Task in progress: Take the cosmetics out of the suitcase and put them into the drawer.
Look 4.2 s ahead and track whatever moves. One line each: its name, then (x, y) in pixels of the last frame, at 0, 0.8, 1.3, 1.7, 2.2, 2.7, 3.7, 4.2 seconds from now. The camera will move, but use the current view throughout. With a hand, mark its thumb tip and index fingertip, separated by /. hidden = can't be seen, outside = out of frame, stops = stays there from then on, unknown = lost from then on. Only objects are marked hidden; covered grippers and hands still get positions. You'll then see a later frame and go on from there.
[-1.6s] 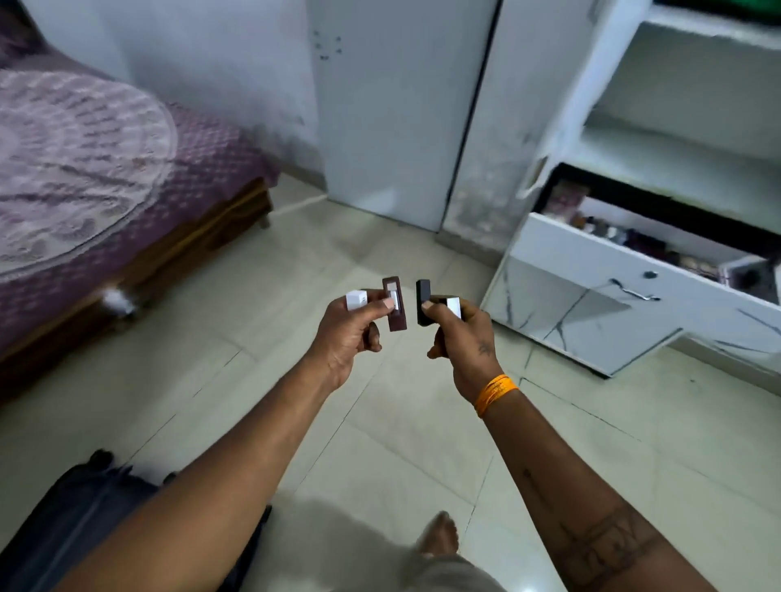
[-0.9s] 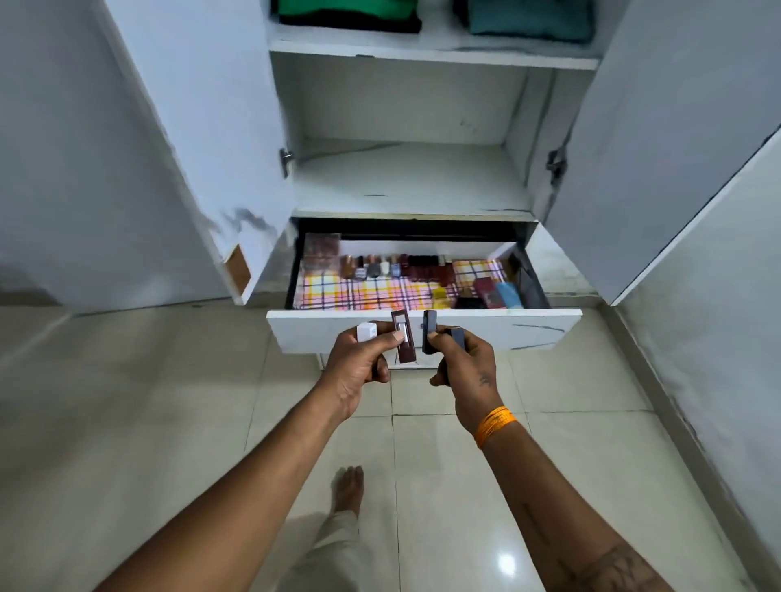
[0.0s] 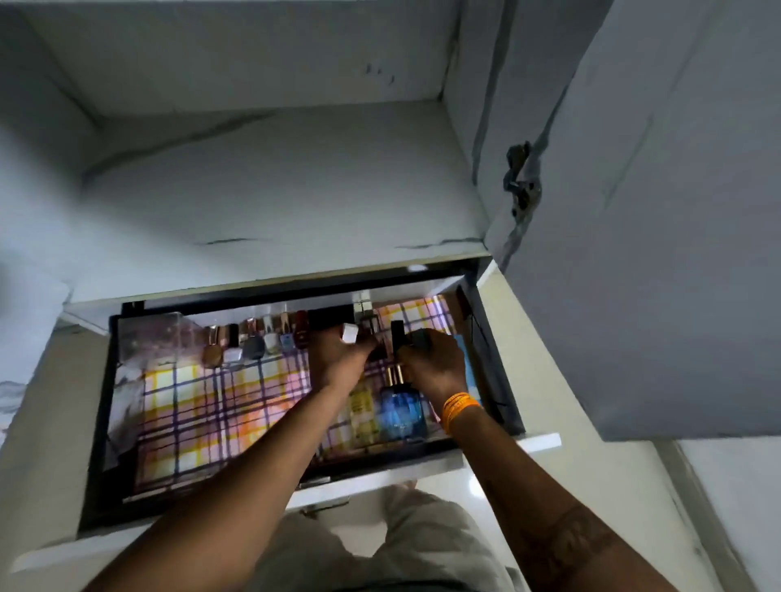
maroon lipstick: (376, 342) (384, 309) hidden hidden hidden hidden hidden hidden
white-capped lipstick: (350, 333) (379, 329) (373, 314) (401, 297) (406, 315) (399, 313) hidden hidden
black lipstick: (398, 337) (399, 303) (390, 304) hidden hidden hidden hidden hidden
glossy black lipstick: (420, 339) (408, 305) (416, 299) (423, 294) (416, 309) (410, 311) hidden hidden
left hand: (379, 334)/(364, 337) (390, 325)/(379, 322) (383, 311)/(380, 321) (407, 306)/(396, 294) (407, 337)/(402, 310) (398, 333)/(393, 310) (234, 309)/(238, 292) unknown
right hand: (400, 347)/(409, 362) (396, 305)/(402, 319) (420, 289)/(423, 313) (419, 302)/(422, 301) (418, 298)/(424, 311) (415, 300)/(417, 309) (289, 269)/(284, 279) outside

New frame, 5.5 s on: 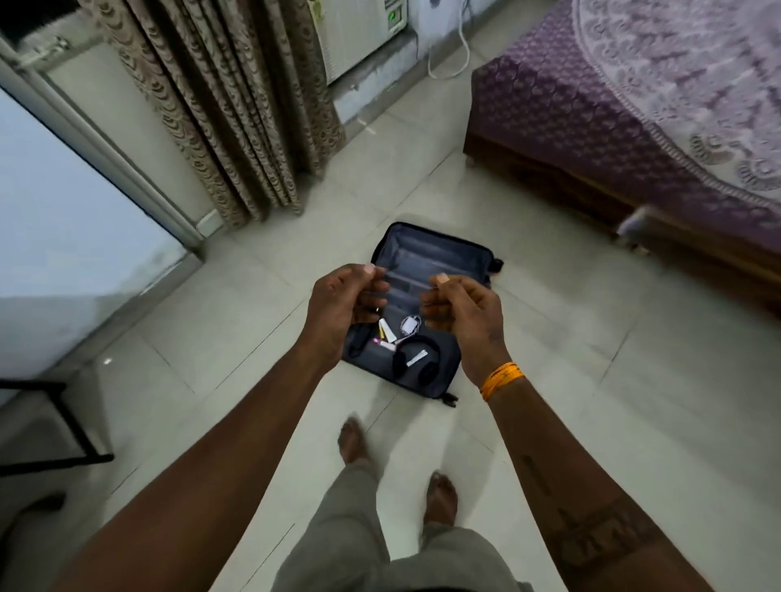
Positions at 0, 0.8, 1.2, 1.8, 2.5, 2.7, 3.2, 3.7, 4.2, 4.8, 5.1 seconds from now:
pale pink tube: hidden (388, 346) (388, 346) (388, 346) (410, 337) (407, 338) (375, 326) (362, 332) (363, 326) (365, 274) (405, 230)
gold tube: (381, 331) (381, 331) (381, 331) (383, 325) (401, 333) (400, 337) (374, 331) (362, 330) (358, 310) (349, 266) (380, 214)
clear bottle with pink cap: (384, 344) (384, 344) (384, 344) (384, 344) (384, 344) (384, 344) (384, 344) (380, 343) (381, 327) (389, 272) (431, 239)
white tube: (387, 330) (387, 330) (387, 330) (389, 324) (423, 345) (414, 351) (413, 339) (383, 341) (387, 326) (405, 271) (456, 242)
small white and blue tube: (416, 358) (416, 358) (416, 358) (416, 358) (416, 358) hidden hidden hidden hidden (392, 259) (441, 220)
left hand: (368, 268)/(382, 276) (361, 308)/(363, 308) (380, 330)/(381, 330) (379, 328)/(379, 330) (414, 336)/(401, 338) (408, 338)/(399, 339) (377, 336)/(377, 336) (368, 335)/(368, 333) (365, 323)/(368, 325) (366, 278)/(371, 271) (406, 226)/(407, 222)
right hand: (440, 278)/(430, 289) (391, 297)/(388, 300) (391, 325)/(390, 326) (390, 326)/(394, 327) (416, 349)/(423, 351) (412, 353)/(418, 354) (408, 344)/(416, 342) (389, 344)/(390, 339) (380, 327)/(386, 334) (389, 273)/(392, 281) (428, 239)/(430, 251)

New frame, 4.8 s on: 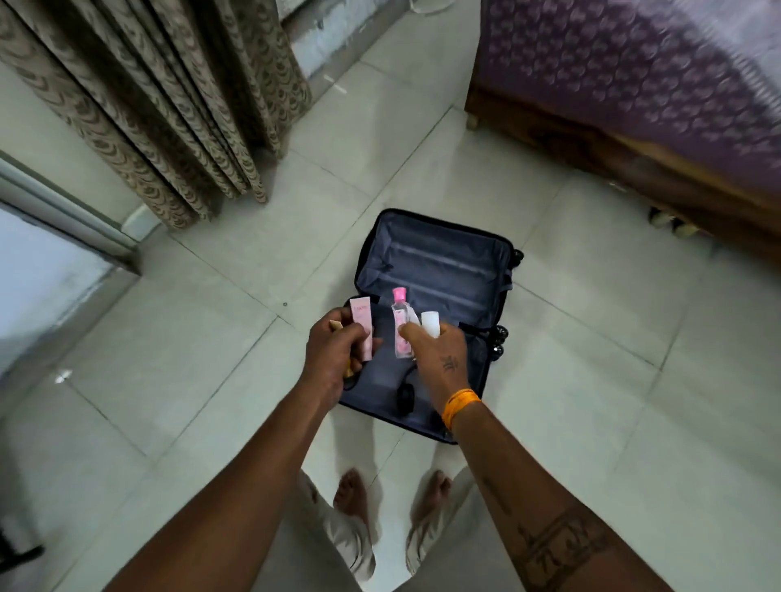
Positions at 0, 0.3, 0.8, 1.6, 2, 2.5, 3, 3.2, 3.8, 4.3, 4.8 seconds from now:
pale pink tube: (362, 327) (461, 288) outside hidden hidden hidden hidden hidden hidden hidden hidden
gold tube: (337, 327) (447, 266) hidden hidden hidden hidden hidden hidden hidden hidden hidden
clear bottle with pink cap: (402, 322) (501, 302) outside hidden hidden hidden hidden hidden hidden hidden hidden
white tube: (431, 325) (589, 320) hidden hidden hidden hidden hidden hidden hidden hidden hidden
small white and blue tube: (412, 316) (575, 294) hidden hidden hidden hidden hidden hidden hidden hidden hidden
left hand: (366, 337)/(372, 323) (460, 285)/(458, 272) outside unknown
right hand: (403, 328)/(410, 342) (512, 313)/(510, 332) outside unknown

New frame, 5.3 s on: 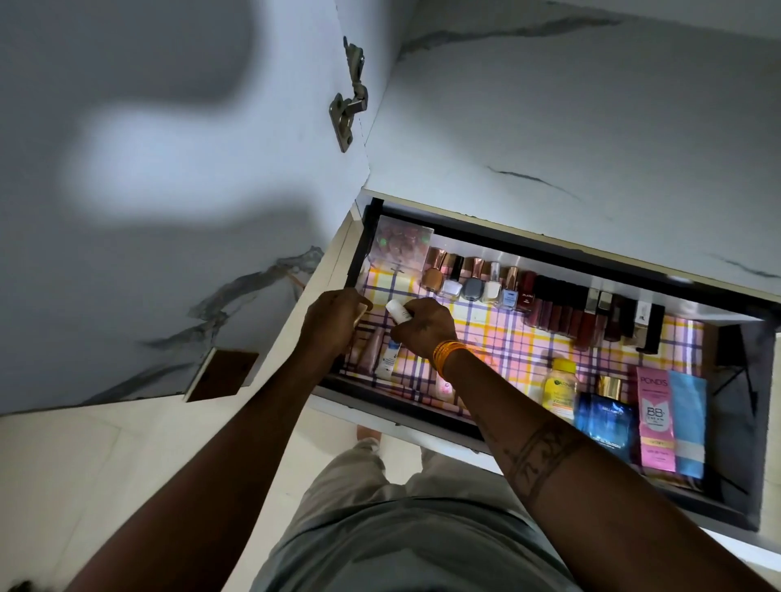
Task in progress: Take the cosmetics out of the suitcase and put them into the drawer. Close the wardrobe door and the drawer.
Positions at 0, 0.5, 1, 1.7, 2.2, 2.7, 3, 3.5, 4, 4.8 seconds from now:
gold tube: (360, 314) (398, 334) (419, 329) (425, 354) hidden hidden hidden hidden (398, 355) (398, 355)
white tube: (398, 311) (435, 297) (455, 308) (455, 312) (437, 348) (416, 361) stops
left hand: (355, 295)/(368, 306) (387, 330)/(391, 320) (404, 332)/(416, 321) (427, 338)/(421, 314) (416, 339)/(416, 328) (402, 338)/(401, 330) (409, 339)/(405, 333) (400, 341)/(410, 333) (435, 303)/(437, 298) (490, 349)/(499, 325)
right hand: (393, 328)/(400, 317) (431, 292)/(434, 322) (428, 310)/(431, 328) (430, 319)/(433, 327) (433, 310)/(439, 318) (422, 328)/(430, 326) (438, 333)/(444, 330) (438, 355)/(453, 349) (461, 321)/(463, 332) (743, 422)/(644, 407)

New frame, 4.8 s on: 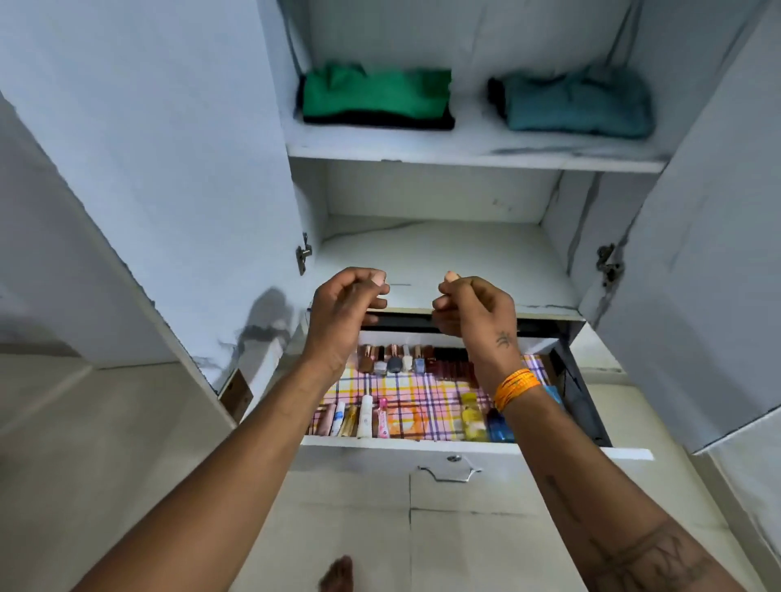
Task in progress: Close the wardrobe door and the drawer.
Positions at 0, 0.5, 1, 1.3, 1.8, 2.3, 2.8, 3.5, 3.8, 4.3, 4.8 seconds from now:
marble-patterned wardrobe door: (171, 171) (171, 171) (169, 151) (276, 136) (348, 110) (343, 115) (329, 113) (342, 109) (340, 225) stops
marble-patterned wardrobe door: (708, 269) (708, 269) (708, 269) (708, 269) (708, 269) outside (719, 118) (620, 105) (547, 212) stops
left hand: (377, 276)/(381, 277) (259, 261)/(239, 232) (172, 214)/(98, 173) (314, 193)/(281, 162) (465, 146)/(474, 144) (474, 145)/(467, 122) (469, 146)/(466, 130) (471, 130)/(471, 117) (471, 165)/(463, 133) (446, 388)/(439, 377) (426, 448)/(419, 433)
right hand: (451, 275)/(440, 297) (469, 250)/(456, 279) (477, 240)/(455, 270) (547, 248)/(570, 222) outside outside (700, 168)/(755, 129) (518, 114)/(514, 118) (514, 163)/(522, 162) (462, 398)/(472, 386) (476, 439)/(488, 432)

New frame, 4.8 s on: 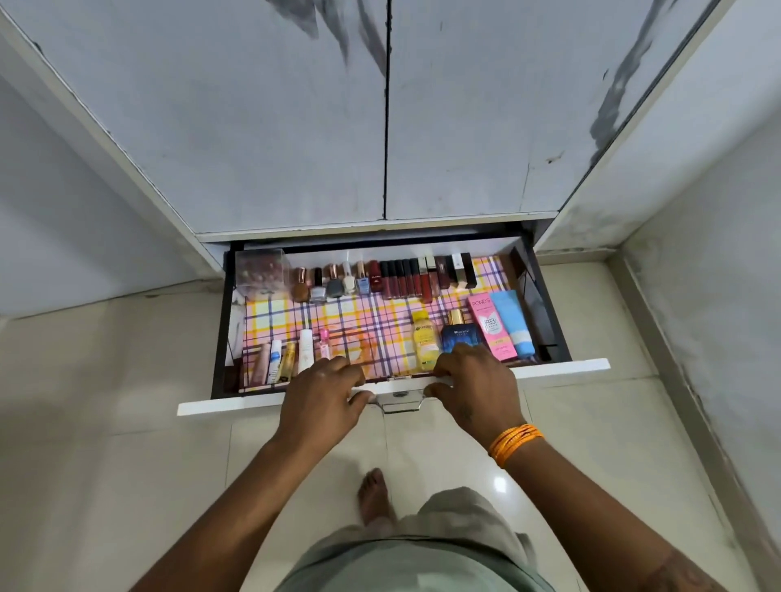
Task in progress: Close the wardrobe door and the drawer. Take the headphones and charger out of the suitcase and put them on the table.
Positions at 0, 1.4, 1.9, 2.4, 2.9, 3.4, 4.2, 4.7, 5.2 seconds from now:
white drawer with plaid liner: (384, 327) (388, 263) (392, 250) (425, 244) (425, 244) hidden hidden hidden hidden
left hand: (368, 400)/(359, 386) (357, 263)/(303, 267) (349, 237)/(300, 247) (308, 269)/(310, 272) outside unknown
right hand: (425, 383)/(439, 372) (447, 261)/(456, 265) (437, 237)/(449, 249) (359, 250)/(357, 258) outside unknown

